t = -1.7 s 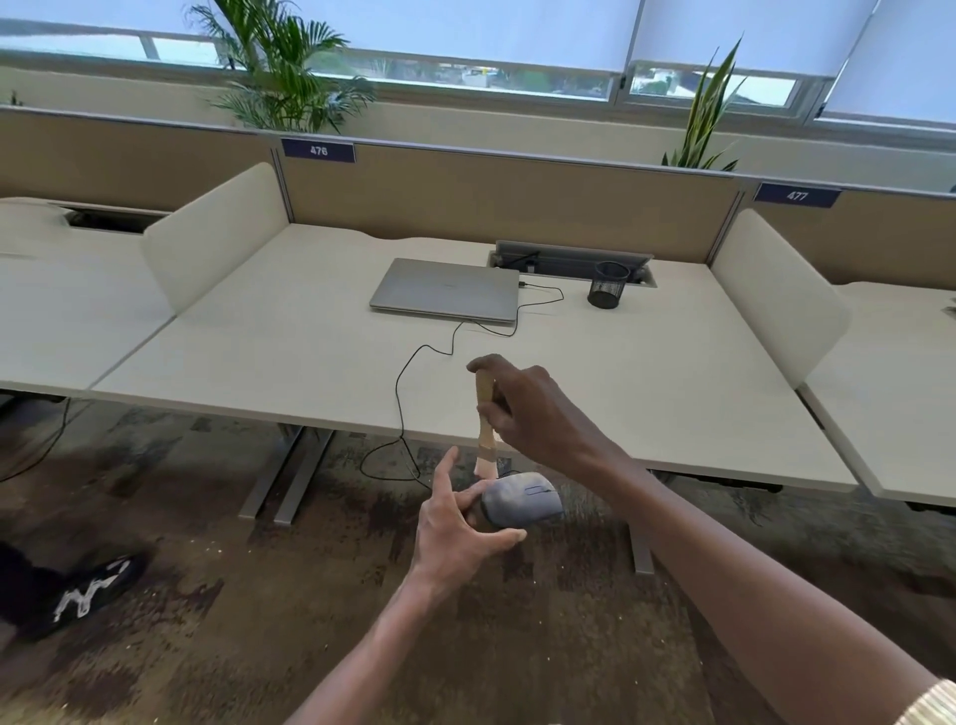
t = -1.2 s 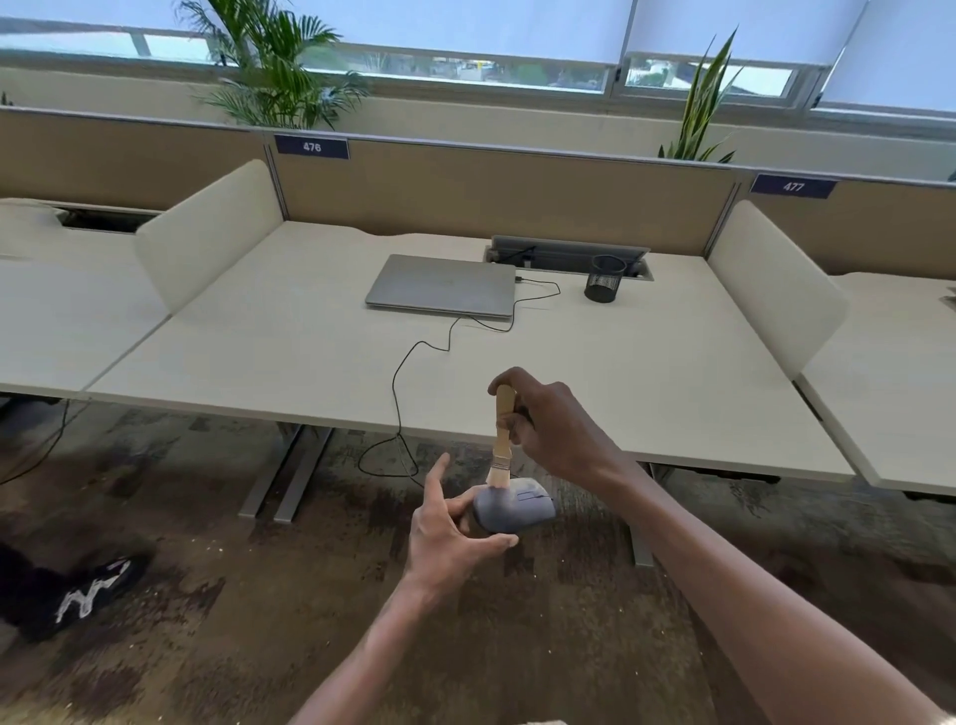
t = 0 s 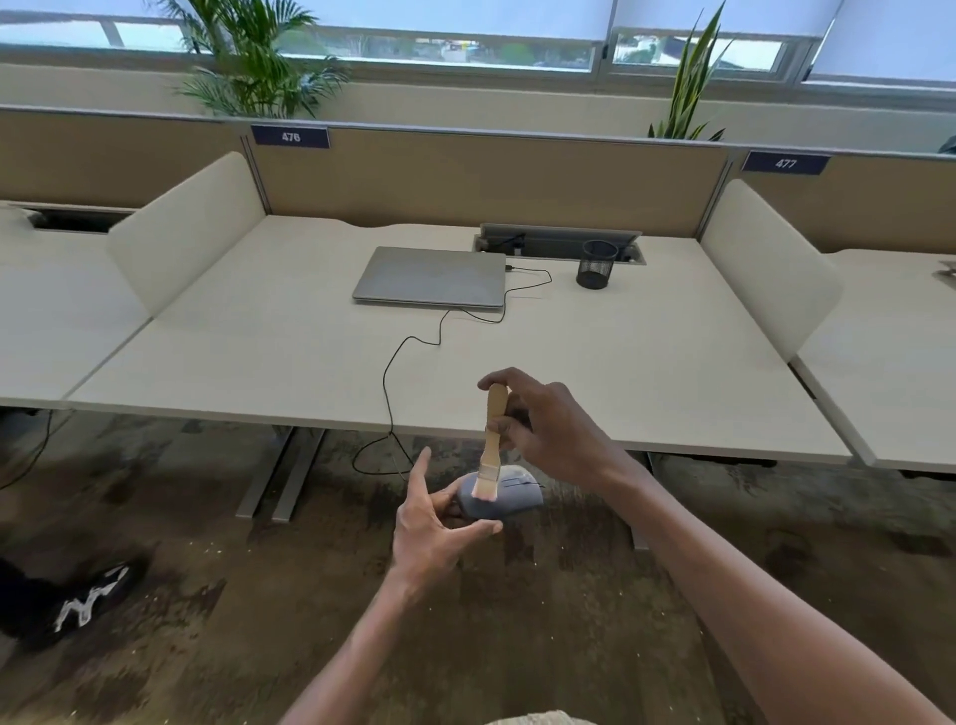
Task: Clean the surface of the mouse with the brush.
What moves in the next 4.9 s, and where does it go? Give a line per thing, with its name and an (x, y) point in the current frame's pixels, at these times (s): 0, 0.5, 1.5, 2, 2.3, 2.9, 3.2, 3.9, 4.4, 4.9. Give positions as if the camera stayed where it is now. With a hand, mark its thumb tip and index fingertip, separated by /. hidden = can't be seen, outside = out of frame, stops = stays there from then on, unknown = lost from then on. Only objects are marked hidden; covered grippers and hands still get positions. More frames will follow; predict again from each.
dark gray wired mouse: (500, 492) (504, 491) (499, 501) (493, 500) (495, 504) (488, 508) (487, 500) (484, 505) stops
small wooden-handled brush: (491, 442) (511, 435) (514, 418) (512, 422) (520, 426) (516, 428) (503, 425) (521, 427) (519, 432) (532, 434)
left hand: (503, 526)/(427, 447) (507, 525)/(433, 446) (498, 541)/(443, 455) (489, 540)/(458, 485) (492, 545)/(461, 488) (485, 548)/(453, 491) (481, 545)/(452, 489) (480, 552)/(448, 492) stops
right hand: (499, 420)/(484, 384) (522, 415)/(508, 386) (525, 394)/(526, 356) (526, 400)/(517, 366) (531, 406)/(521, 370) (529, 403)/(530, 384) (513, 399)/(515, 358) (537, 408)/(526, 378) (540, 413)/(523, 385) (552, 415)/(533, 389)

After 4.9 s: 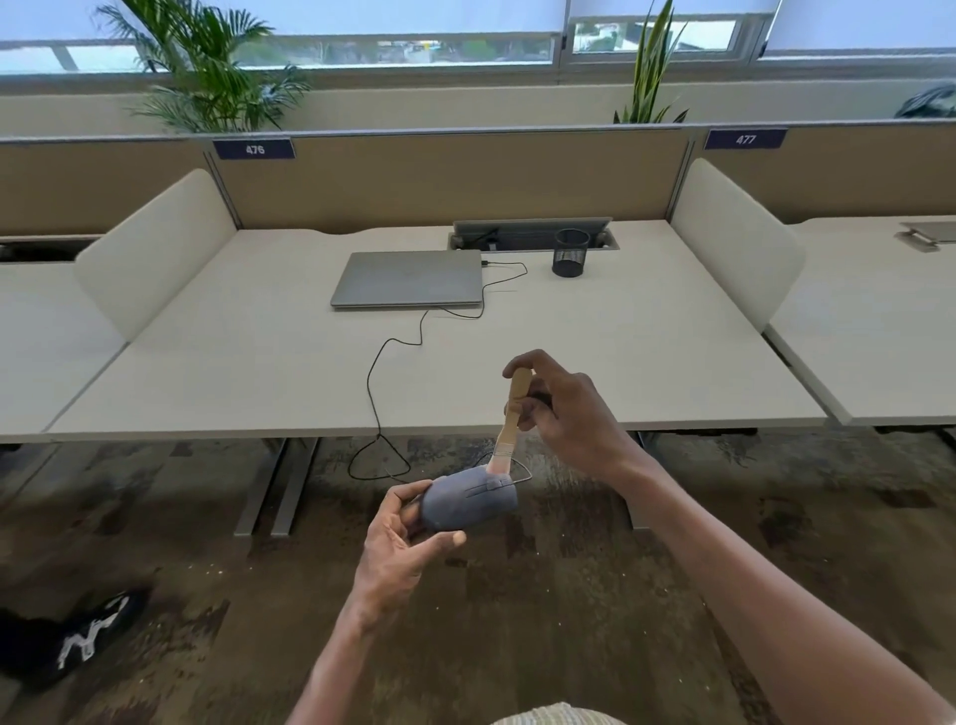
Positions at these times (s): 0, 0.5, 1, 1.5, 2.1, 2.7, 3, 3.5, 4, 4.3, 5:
dark gray wired mouse: (468, 498) (473, 494) (467, 486) (471, 501) (474, 503) (482, 500) (484, 499) (479, 496) (479, 479) (480, 476) (467, 456)
small wooden-handled brush: (511, 422) (510, 419) (531, 424) (514, 416) (519, 412) (491, 436) (516, 420) (526, 427) (477, 420) (457, 417) (480, 435)
left hand: (466, 542)/(431, 487) (472, 540)/(438, 482) (464, 533)/(434, 479) (466, 545)/(437, 491) (467, 547)/(439, 490) (468, 548)/(447, 489) (472, 546)/(451, 488) (470, 538)/(442, 483) (475, 519)/(444, 468) (477, 512)/(444, 462) (469, 491)/(432, 449)
right hand: (530, 402)/(508, 377) (527, 403)/(507, 377) (557, 406)/(533, 382) (546, 401)/(518, 378) (523, 386)/(527, 344) (505, 404)/(508, 399) (528, 380)/(526, 378) (536, 390)/(535, 391) (481, 391)/(488, 355) (476, 398)/(462, 392) (488, 428)/(495, 413)

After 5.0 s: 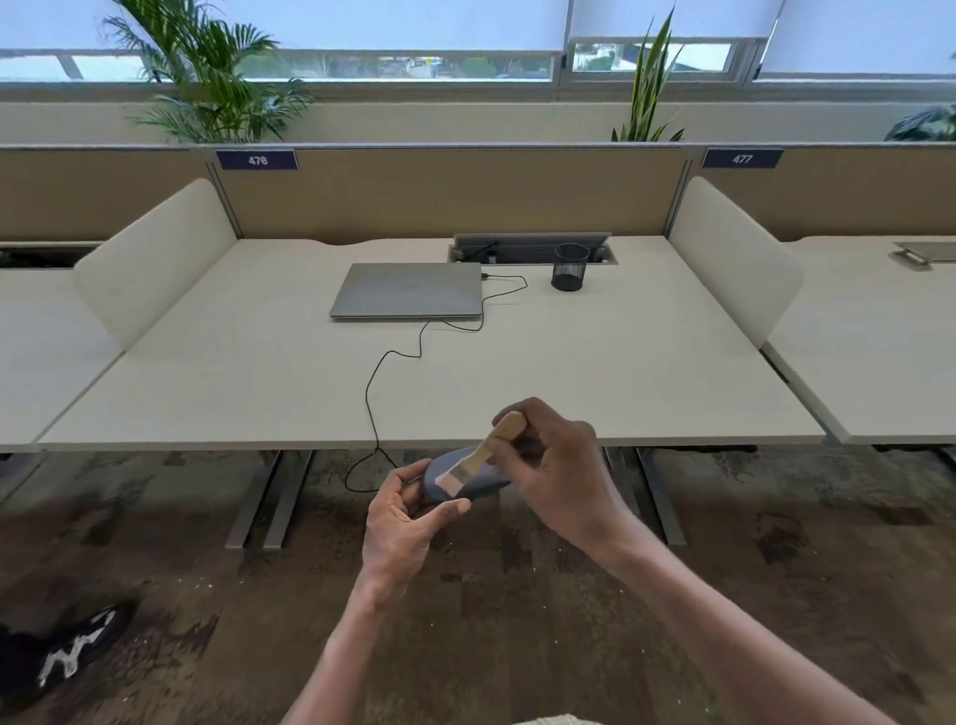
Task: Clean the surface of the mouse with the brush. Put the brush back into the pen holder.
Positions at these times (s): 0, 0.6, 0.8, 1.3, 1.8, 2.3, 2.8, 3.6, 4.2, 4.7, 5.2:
dark gray wired mouse: (468, 472) (460, 472) (470, 478) (470, 489) (463, 484) (458, 472) (441, 468) (447, 444) (476, 436) (523, 364) (546, 309)
small wooden-handled brush: (482, 453) (552, 446) (523, 444) (532, 432) (532, 426) (556, 416) (536, 432) (580, 391) (621, 398) (698, 391) (684, 329)
left hand: (469, 509)/(432, 464) (460, 510)/(423, 462) (470, 520)/(435, 466) (471, 532)/(437, 473) (457, 531)/(427, 474) (443, 518)/(417, 466) (419, 518)/(403, 461) (435, 490)/(406, 438) (475, 474)/(441, 423) (542, 385)/(481, 373) (563, 318)/(515, 315)
right hand: (490, 445)/(497, 430) (560, 437)/(574, 424) (535, 431)/(547, 408) (547, 415)/(545, 386) (563, 408)/(543, 396) (576, 406)/(569, 396) (559, 413)/(559, 388) (603, 372)/(613, 354) (635, 390)/(646, 371) (699, 384)/(710, 368) (690, 329)/(696, 312)

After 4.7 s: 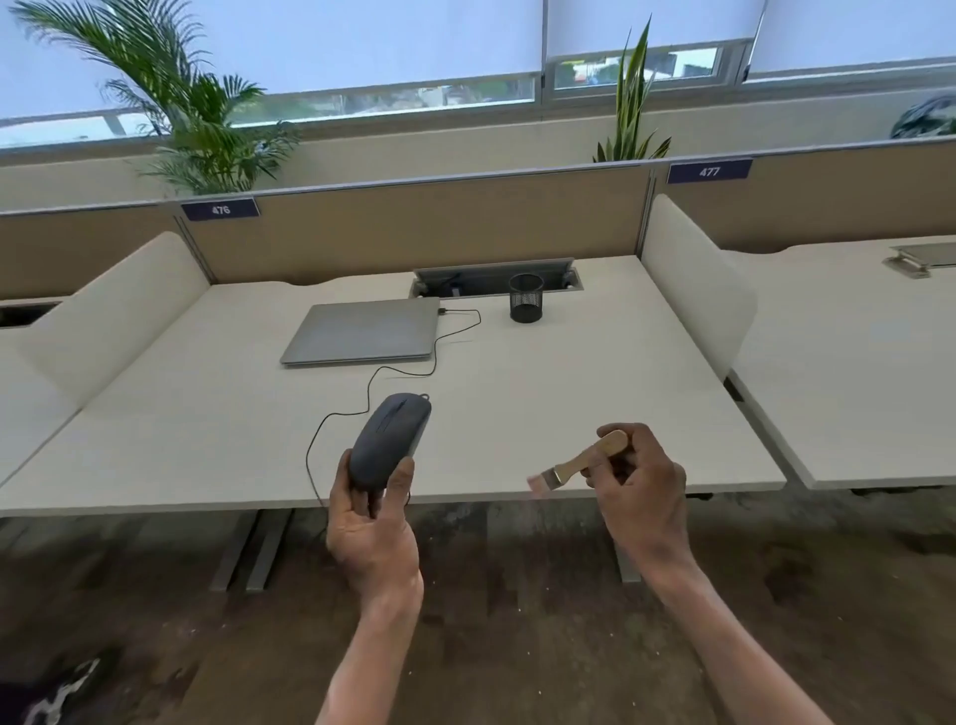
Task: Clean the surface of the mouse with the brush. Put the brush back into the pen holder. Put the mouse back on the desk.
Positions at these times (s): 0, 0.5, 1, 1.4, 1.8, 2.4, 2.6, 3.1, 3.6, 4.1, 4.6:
dark gray wired mouse: (390, 438) (450, 362) (455, 341) (465, 328) (478, 323) (487, 324) (490, 325) (484, 333) (490, 333) (515, 366) (521, 382)
small wooden-handled brush: (580, 462) (584, 387) (553, 319) (548, 288) (542, 251) (527, 282) (526, 285) (526, 285) (524, 275) stops
left hand: (404, 463)/(348, 448) (465, 373)/(420, 369) (468, 352)/(432, 348) (476, 337)/(444, 335) (489, 332)/(455, 329) (501, 337)/(469, 328) (504, 339)/(473, 328) (500, 348)/(468, 336) (504, 341)/(475, 333) (504, 375)/(506, 364) (506, 397)/(522, 379)
right hand: (588, 451)/(601, 432) (595, 381)/(600, 363) (575, 312)/(566, 306) (564, 281)/(556, 278) (558, 242)/(551, 245) (540, 264)/(531, 267) (537, 268)/(529, 271) (531, 265)/(532, 257) (497, 327)/(503, 334) (527, 373)/(521, 364) (535, 392)/(531, 394)

